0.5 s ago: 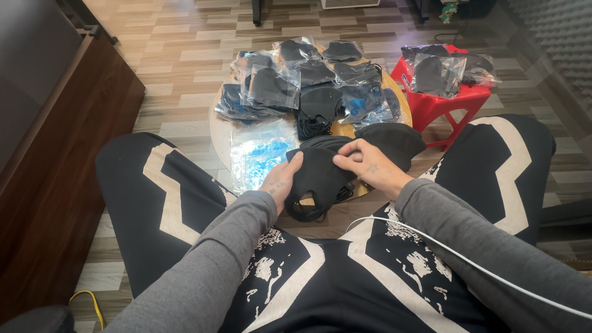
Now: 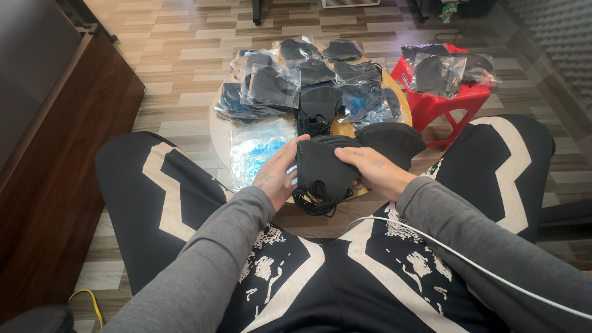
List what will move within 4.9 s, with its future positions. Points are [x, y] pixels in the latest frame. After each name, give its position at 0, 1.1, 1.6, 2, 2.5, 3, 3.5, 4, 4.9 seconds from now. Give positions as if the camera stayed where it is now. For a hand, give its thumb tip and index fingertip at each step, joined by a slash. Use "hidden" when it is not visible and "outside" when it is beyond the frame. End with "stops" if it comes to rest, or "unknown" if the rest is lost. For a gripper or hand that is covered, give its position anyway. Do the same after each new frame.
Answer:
stack of black face masks: [322, 171] [299, 173] [300, 174] [300, 174] [294, 168] [300, 179] [313, 180] [321, 171] [318, 178]
black face mask: hidden [334, 159] [334, 159] [340, 158] [346, 167] [321, 172] stops
left hand: [297, 139]/[307, 135] [285, 159]/[280, 163] [286, 159]/[282, 163] [287, 159]/[281, 164] [282, 156]/[276, 161] [306, 156]/[298, 161] [303, 138]/[299, 155] [288, 136]/[301, 131] [316, 156]/[314, 163]
right hand: [337, 154]/[327, 166] [341, 175]/[343, 168] [347, 163]/[349, 157] [358, 147]/[355, 140] [362, 143]/[356, 143] [338, 158]/[340, 157] [335, 157]/[341, 152] [333, 148]/[328, 166] [327, 146]/[326, 160]

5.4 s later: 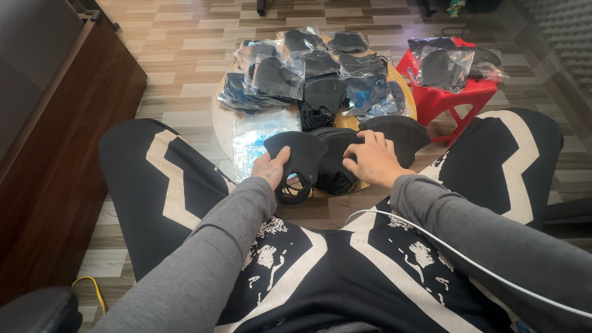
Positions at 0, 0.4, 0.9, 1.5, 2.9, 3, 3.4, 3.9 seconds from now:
stack of black face masks: [297, 159] [298, 159] [299, 159] [302, 167] [323, 162] [324, 162] [318, 167] [302, 165]
black face mask: [335, 151] [335, 151] [354, 150] [324, 159] [323, 155] [324, 155] [320, 160] [302, 159]
left hand: [279, 150]/[272, 154] [281, 150]/[272, 155] [281, 152]/[272, 155] [312, 152]/[305, 156] [292, 122]/[308, 121] [290, 122]/[308, 122] [312, 147]/[308, 154] [296, 149]/[285, 154]
right hand: [346, 160]/[347, 157] [349, 161]/[352, 152] [372, 134]/[367, 129] [340, 147]/[339, 141] [336, 138]/[327, 154] [336, 137]/[326, 153] [329, 135]/[329, 147] [346, 168]/[349, 161]

